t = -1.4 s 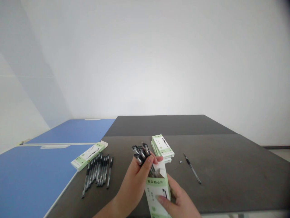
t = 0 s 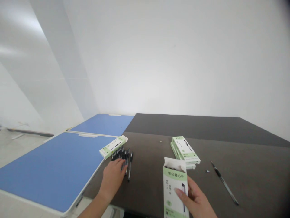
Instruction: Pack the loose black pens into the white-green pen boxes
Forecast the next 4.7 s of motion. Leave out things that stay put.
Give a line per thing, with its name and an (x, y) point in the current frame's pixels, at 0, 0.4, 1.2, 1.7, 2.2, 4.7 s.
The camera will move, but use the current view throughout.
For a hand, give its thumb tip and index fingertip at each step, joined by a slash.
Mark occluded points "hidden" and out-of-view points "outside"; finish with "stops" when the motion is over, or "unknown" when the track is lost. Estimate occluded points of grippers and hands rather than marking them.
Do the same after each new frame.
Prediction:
bunch of black pens: hidden (138, 162) (137, 159) (140, 159) (131, 154) (158, 158)
left hand: (125, 165)/(126, 162) (136, 176)/(140, 167) (140, 166)/(135, 157) (142, 164)/(138, 161) (135, 158)/(132, 154) (166, 159)/(168, 157)

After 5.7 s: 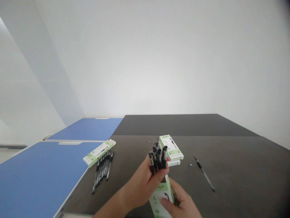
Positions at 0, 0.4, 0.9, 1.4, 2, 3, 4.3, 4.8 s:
white-green pen box: (162, 199) (163, 196) (163, 194) (163, 195) (162, 195) (167, 194) (153, 178) (151, 175)
bunch of black pens: (158, 162) (156, 166) (158, 167) (158, 169) (158, 168) hidden hidden hidden
left hand: (165, 168)/(168, 162) (167, 181)/(165, 158) (158, 168)/(165, 159) (161, 168)/(167, 166) (159, 165)/(165, 159) (157, 182)/(165, 175) (115, 177)/(114, 169) (106, 176)/(108, 168)
right hand: (162, 201)/(157, 180) (165, 197)/(161, 177) (165, 194)/(161, 175) (164, 194)/(161, 175) (164, 196)/(161, 177) (163, 200)/(160, 182) (156, 165)/(158, 162) (129, 172)/(132, 168)

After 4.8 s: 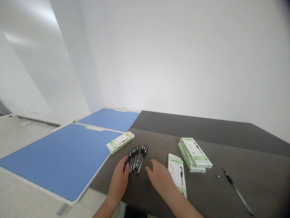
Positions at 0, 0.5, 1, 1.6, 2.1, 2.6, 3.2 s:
small bunch of black pens: (141, 159) (140, 153) (143, 151) (146, 151) (155, 144) (167, 184) (156, 181)
black pen: hidden hidden hidden (147, 178) (151, 168) stops
left hand: (127, 164)/(128, 158) (125, 165)/(127, 159) (126, 165)/(127, 159) (126, 165)/(128, 159) (125, 165)/(126, 158) (162, 167)/(167, 170) (149, 166)/(151, 167)
right hand: (149, 166)/(151, 162) (138, 155)/(142, 150) (142, 157)/(145, 153) (144, 158)/(147, 156) (151, 148)/(152, 149) (159, 179)/(156, 188) (166, 170)/(182, 160)

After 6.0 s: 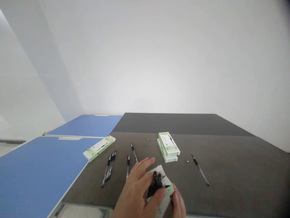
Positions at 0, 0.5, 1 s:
left hand: (159, 188)/(161, 181) (157, 189)/(168, 185) (156, 183)/(156, 178)
right hand: (164, 204)/(175, 195) (162, 201)/(175, 193) (157, 202)/(175, 194)

